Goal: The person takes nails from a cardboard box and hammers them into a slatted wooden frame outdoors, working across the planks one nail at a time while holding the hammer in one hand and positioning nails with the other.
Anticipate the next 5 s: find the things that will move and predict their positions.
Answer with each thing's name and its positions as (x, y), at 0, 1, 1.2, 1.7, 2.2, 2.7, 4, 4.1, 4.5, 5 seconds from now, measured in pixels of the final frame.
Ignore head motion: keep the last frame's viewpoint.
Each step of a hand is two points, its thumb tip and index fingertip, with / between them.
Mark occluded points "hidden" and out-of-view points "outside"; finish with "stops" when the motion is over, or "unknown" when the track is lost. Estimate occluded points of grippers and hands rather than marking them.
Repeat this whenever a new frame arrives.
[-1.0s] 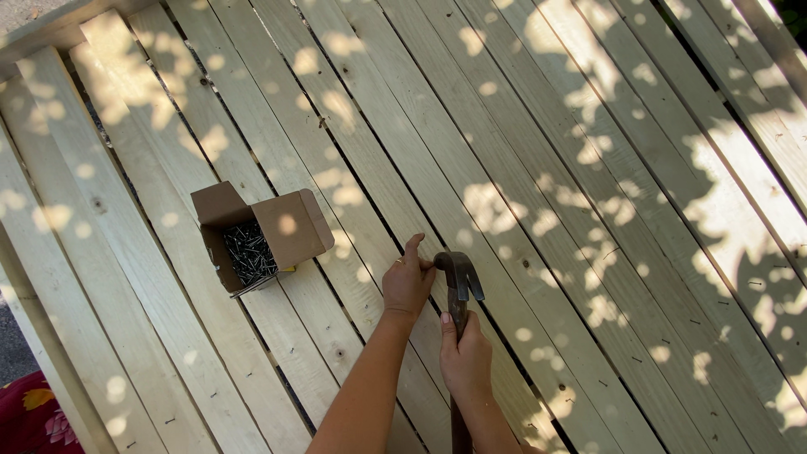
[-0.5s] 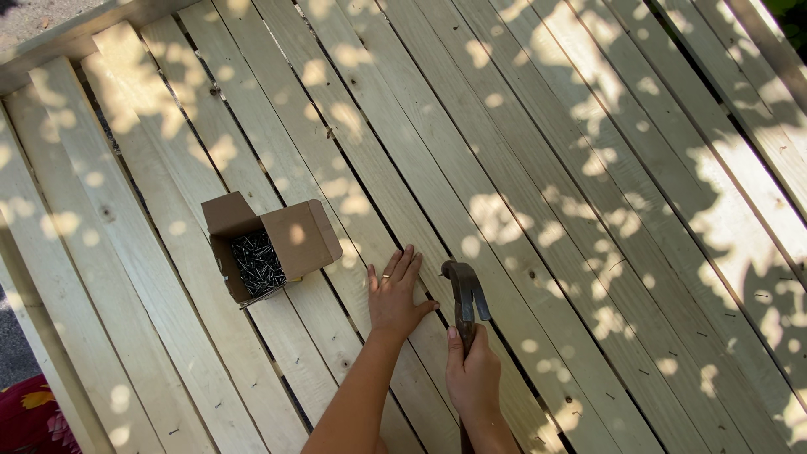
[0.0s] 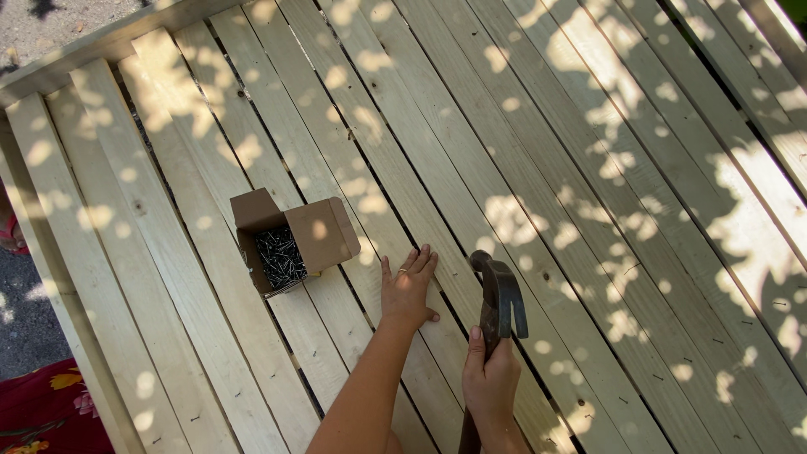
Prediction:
claw hammer with dark handle: (489, 334) (490, 289) (499, 276) (501, 284) (501, 283) (480, 272) (462, 286) (481, 290) (529, 315) (521, 331)
small metal nail: hidden hidden hidden hidden hidden hidden (324, 219) (372, 232) (428, 257) (458, 257)
left hand: (435, 324)/(434, 256) (424, 289)/(434, 248) (426, 317)/(433, 254) (422, 314)/(432, 252) (422, 312)/(433, 253) (350, 260)/(355, 253) (336, 220)/(335, 220) (375, 230)/(375, 226) (435, 258)/(433, 255) (462, 256)/(459, 255)
right hand: (473, 328)/(478, 335) (476, 300)/(502, 277) (487, 293)/(513, 265) (486, 303)/(516, 276) (486, 309)/(518, 285) (470, 295)/(484, 280) (438, 292)/(447, 296) (456, 297)/(463, 299) (510, 320)/(512, 314) (504, 339)/(508, 332)

